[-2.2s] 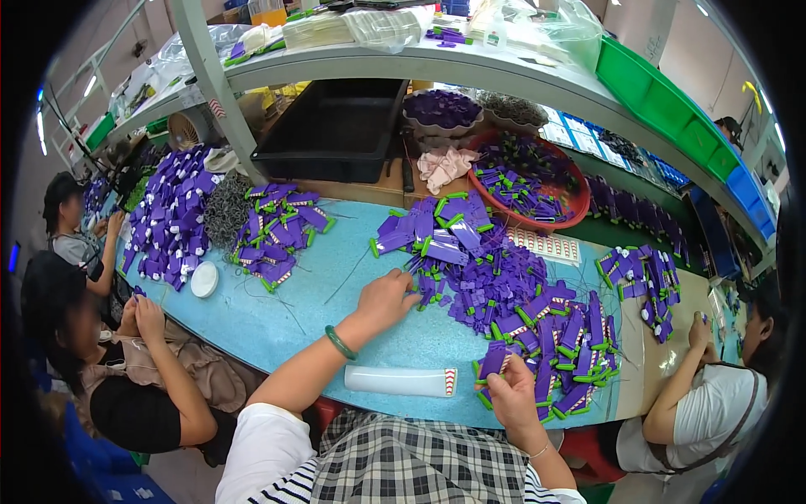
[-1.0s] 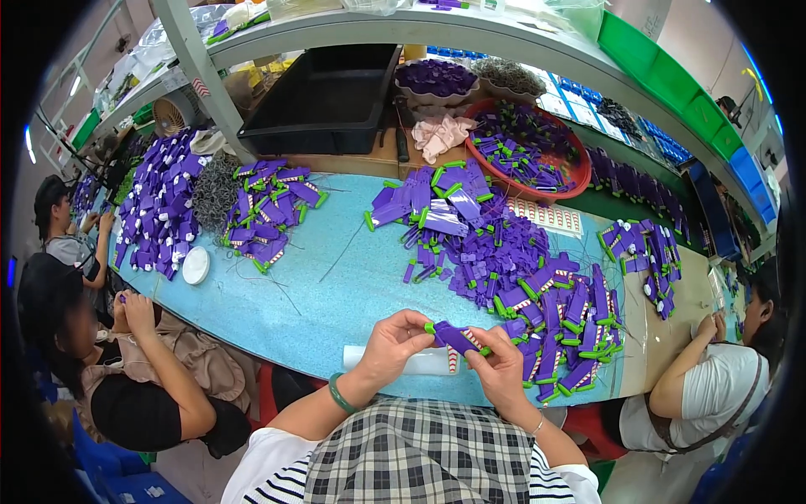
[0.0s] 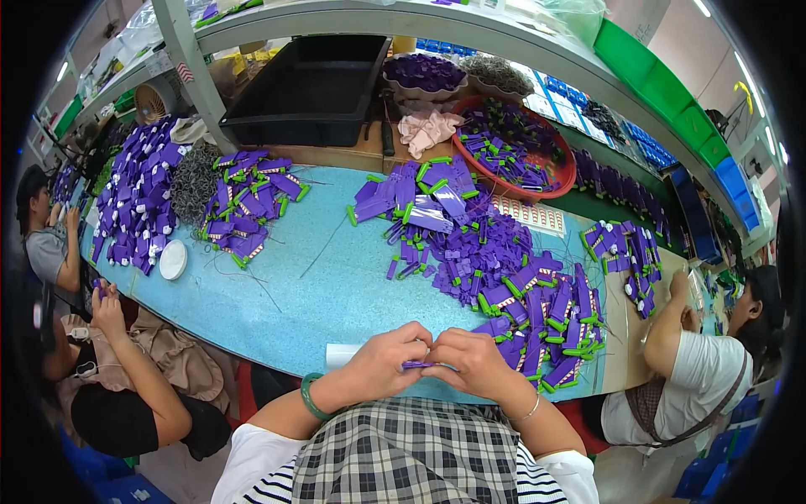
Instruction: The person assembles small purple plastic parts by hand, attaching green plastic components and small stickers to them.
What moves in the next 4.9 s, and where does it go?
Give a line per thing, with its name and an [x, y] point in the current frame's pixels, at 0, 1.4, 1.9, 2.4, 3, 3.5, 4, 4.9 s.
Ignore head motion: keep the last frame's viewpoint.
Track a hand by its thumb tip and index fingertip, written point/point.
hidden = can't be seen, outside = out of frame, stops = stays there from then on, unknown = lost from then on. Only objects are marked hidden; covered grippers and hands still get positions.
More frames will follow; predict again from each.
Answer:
purple wing with green tip: [417, 365] [428, 346] hidden hidden hidden hidden hidden hidden
purple wing with green tip: [369, 208] [369, 208] [369, 205] [385, 284] [415, 334] [419, 341] [417, 323] [418, 331]
nearly empty white sticker backing strip: [365, 357] [365, 357] [365, 357] [365, 357] [380, 349] [373, 347] stops
red-and-white chevron sticker: [438, 358] [438, 358] [438, 358] [438, 358] [437, 358] [444, 348] [443, 331] [434, 339]
left hand: [424, 368]/[418, 362] [439, 352]/[433, 359] [370, 220]/[369, 205] [388, 292]/[396, 284] [417, 345]/[422, 335] [434, 353]/[436, 349] [417, 334]/[427, 314] [424, 356]/[434, 323]
right hand: [432, 364]/[435, 354] [433, 339]/[442, 340] [551, 292]/[557, 280] [437, 353]/[435, 337] [439, 352]/[439, 346] [452, 344]/[457, 333] [439, 340]/[443, 339] [431, 348]/[440, 348]

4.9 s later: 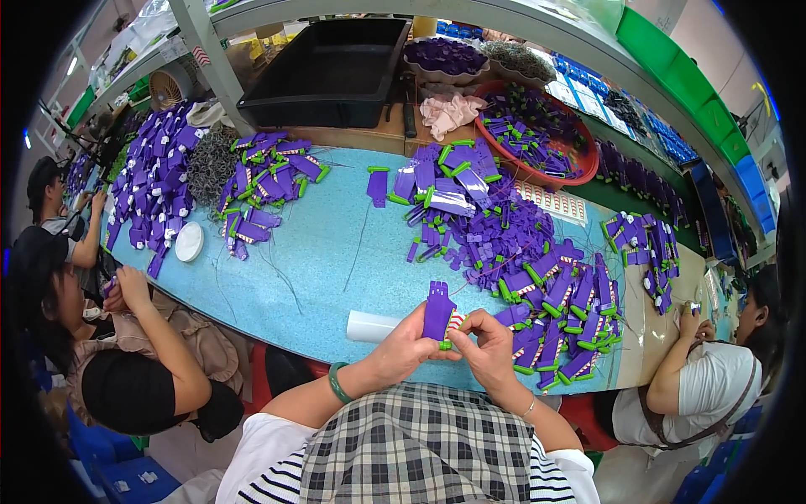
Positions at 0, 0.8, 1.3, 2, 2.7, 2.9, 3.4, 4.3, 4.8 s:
purple wing with green tip: [437, 315] [449, 344] [444, 335] [453, 343] [478, 317] [477, 307] [465, 304] [437, 328] [418, 323]
red-and-white chevron sticker: [453, 324] [445, 343] [452, 331] [461, 341] [486, 316] [483, 305] [469, 311] [445, 321] hidden
small purple and green plastic piece: hidden hidden hidden hidden [443, 302] [448, 325] [449, 323] [455, 327] hidden
left hand: [442, 341]/[454, 308] [455, 330]/[453, 357] [437, 336]/[436, 333] [435, 351]/[443, 346] [443, 306]/[443, 292] [447, 328]/[452, 316] [449, 332]/[455, 312] [443, 338]/[449, 329] [422, 333]/[415, 328]
right hand: [449, 333]/[458, 333] [433, 358]/[435, 327] [470, 315]/[456, 307] [456, 364]/[456, 383] [475, 331]/[473, 307] [470, 327]/[464, 310] [468, 321]/[459, 311] [449, 352]/[451, 315] [453, 316]/[458, 309]

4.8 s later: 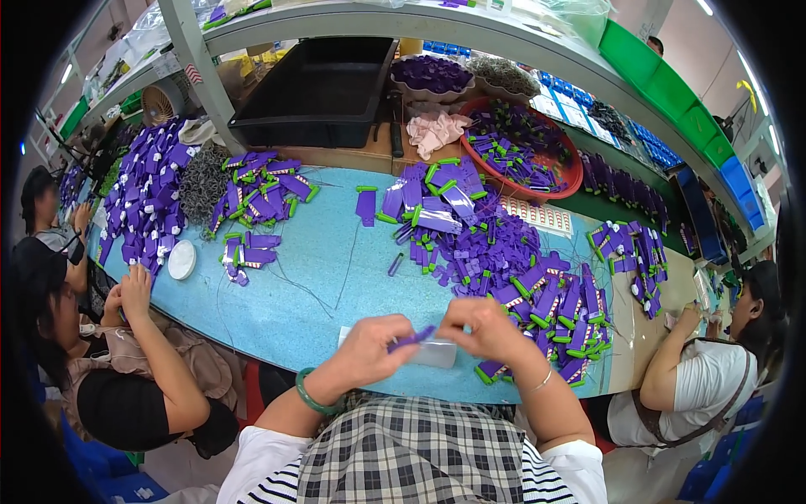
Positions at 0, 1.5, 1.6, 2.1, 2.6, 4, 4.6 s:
purple wing with green tip: [411, 339] [449, 358] [499, 334] hidden hidden hidden hidden
purple wing with green tip: [365, 205] [365, 205] [365, 205] [361, 210] [336, 232] [429, 309] [392, 313]
nearly empty white sticker backing strip: [418, 352] [418, 352] [418, 352] [388, 352] [526, 436] hidden hidden
sheet of red-striped stickers: hidden hidden hidden hidden hidden [521, 256] [447, 333]
red-and-white chevron sticker: hidden [452, 364] [507, 341] hidden hidden hidden hidden
left hand: [414, 349]/[407, 344] [453, 341]/[450, 348] [435, 298]/[434, 299] [354, 207]/[362, 201] [332, 225]/[341, 214] [426, 306]/[441, 307] [395, 321]/[397, 315]
right hand: [444, 331]/[449, 324] [466, 331]/[472, 329] [514, 307]/[516, 303] [439, 364]/[427, 346] [514, 460]/[509, 453] [579, 275]/[577, 269] [524, 370]/[567, 354]

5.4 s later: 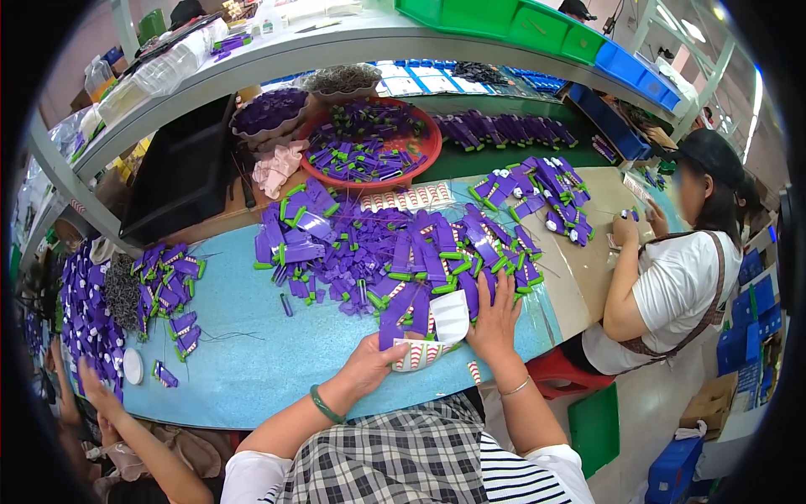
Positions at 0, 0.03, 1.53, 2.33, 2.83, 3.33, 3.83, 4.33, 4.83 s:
purple wing with green tip: [390, 331] [389, 333] [278, 382] [287, 383] [286, 377] [293, 367] [298, 358] [297, 362] [300, 370]
sheet of red-striped stickers: [435, 340] [432, 342] [310, 376] [320, 392] [312, 387] [312, 378] stops
red-and-white chevron sticker: hidden hidden hidden [323, 389] [323, 382] [338, 363] [340, 356] [340, 362] [340, 364]
pile of stickered purple wings: [456, 265] [455, 266] [452, 282] stops
left hand: [407, 348]/[417, 340] [405, 351]/[415, 342] [318, 378]/[315, 379] [318, 381]/[325, 379] [310, 374]/[312, 373] [332, 371]/[336, 368] [321, 365]/[326, 343] [325, 375]/[327, 345] [339, 379]/[340, 359]
right hand: [463, 317]/[484, 275] [464, 319]/[484, 276] [336, 375]/[344, 369] [328, 380]/[327, 372] [334, 383]/[335, 376] [343, 358]/[338, 340] [339, 364]/[345, 360] [339, 368]/[346, 362] [339, 368]/[351, 368]

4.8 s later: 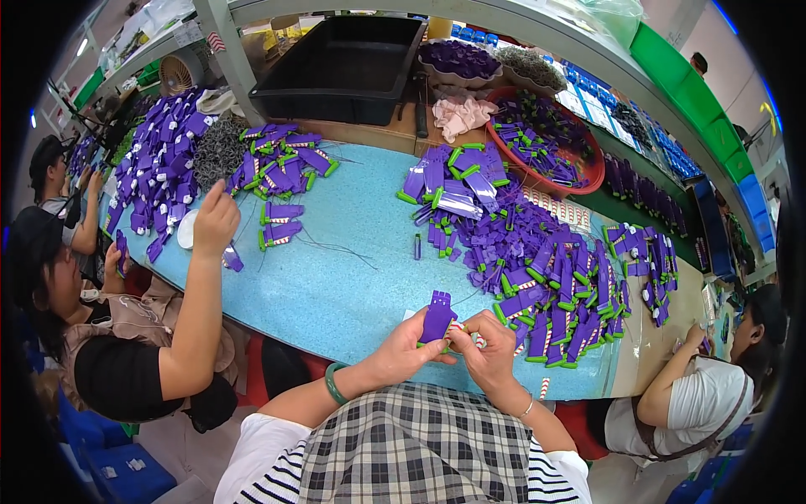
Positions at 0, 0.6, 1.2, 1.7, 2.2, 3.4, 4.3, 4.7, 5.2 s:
purple wing with green tip: [437, 320] [446, 345] [443, 336] [456, 365] [458, 346] [465, 324] [436, 334] [382, 282] [367, 276]
red-and-white chevron sticker: [453, 328] [442, 344] [456, 333] [468, 363] hidden [483, 324] hidden hidden [380, 280]
left hand: [447, 342]/[456, 323] [449, 328]/[453, 358] [438, 337]/[439, 336] [438, 363]/[447, 367] [449, 346]/[452, 340] [436, 321]/[438, 306] [446, 349]/[445, 342] [395, 287]/[395, 283] [368, 266]/[375, 260]
right hand: [450, 331]/[461, 336] [432, 353]/[435, 319] [465, 327]/[453, 319] [449, 335]/[454, 348] [471, 348]/[478, 336] [474, 338]/[479, 316] [469, 337]/[477, 332] [492, 261]/[491, 259] [482, 250]/[479, 243]

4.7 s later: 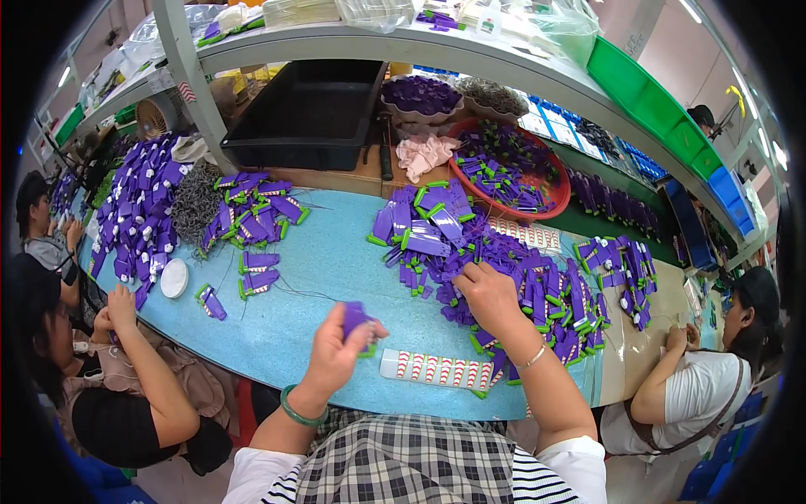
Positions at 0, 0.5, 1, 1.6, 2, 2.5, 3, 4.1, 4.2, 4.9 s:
purple wing with green tip: [358, 325] [343, 320] [366, 331] [430, 362] [434, 366] hidden hidden hidden hidden hidden
purple wing with green tip: hidden hidden hidden hidden hidden [414, 233] [387, 277] [388, 344] [394, 346] [408, 341]
red-and-white chevron sticker: hidden [355, 324] [376, 338] hidden hidden hidden hidden hidden hidden hidden
red-and-white chevron sticker: hidden hidden hidden hidden hidden [401, 365] [401, 364] [417, 348] stops
small purple plastic clip: hidden hidden [442, 306] [439, 355] [440, 362] hidden hidden hidden hidden hidden
left hand: [370, 329]/[370, 325] [343, 312]/[349, 305] [371, 327]/[380, 322] [440, 369]/[433, 363] [445, 371]/[438, 376] [417, 262]/[427, 244] [392, 278]/[397, 278] [410, 356]/[409, 358] [411, 354]/[413, 354] [407, 356]/[418, 331]
right hand: [463, 294]/[462, 292] [452, 284]/[449, 277] [451, 306]/[447, 305] [440, 356]/[447, 355] [442, 358]/[449, 358] [547, 300]/[555, 291] [409, 368]/[411, 354] [427, 354]/[432, 344] [424, 359]/[427, 349] [420, 360]/[429, 359]

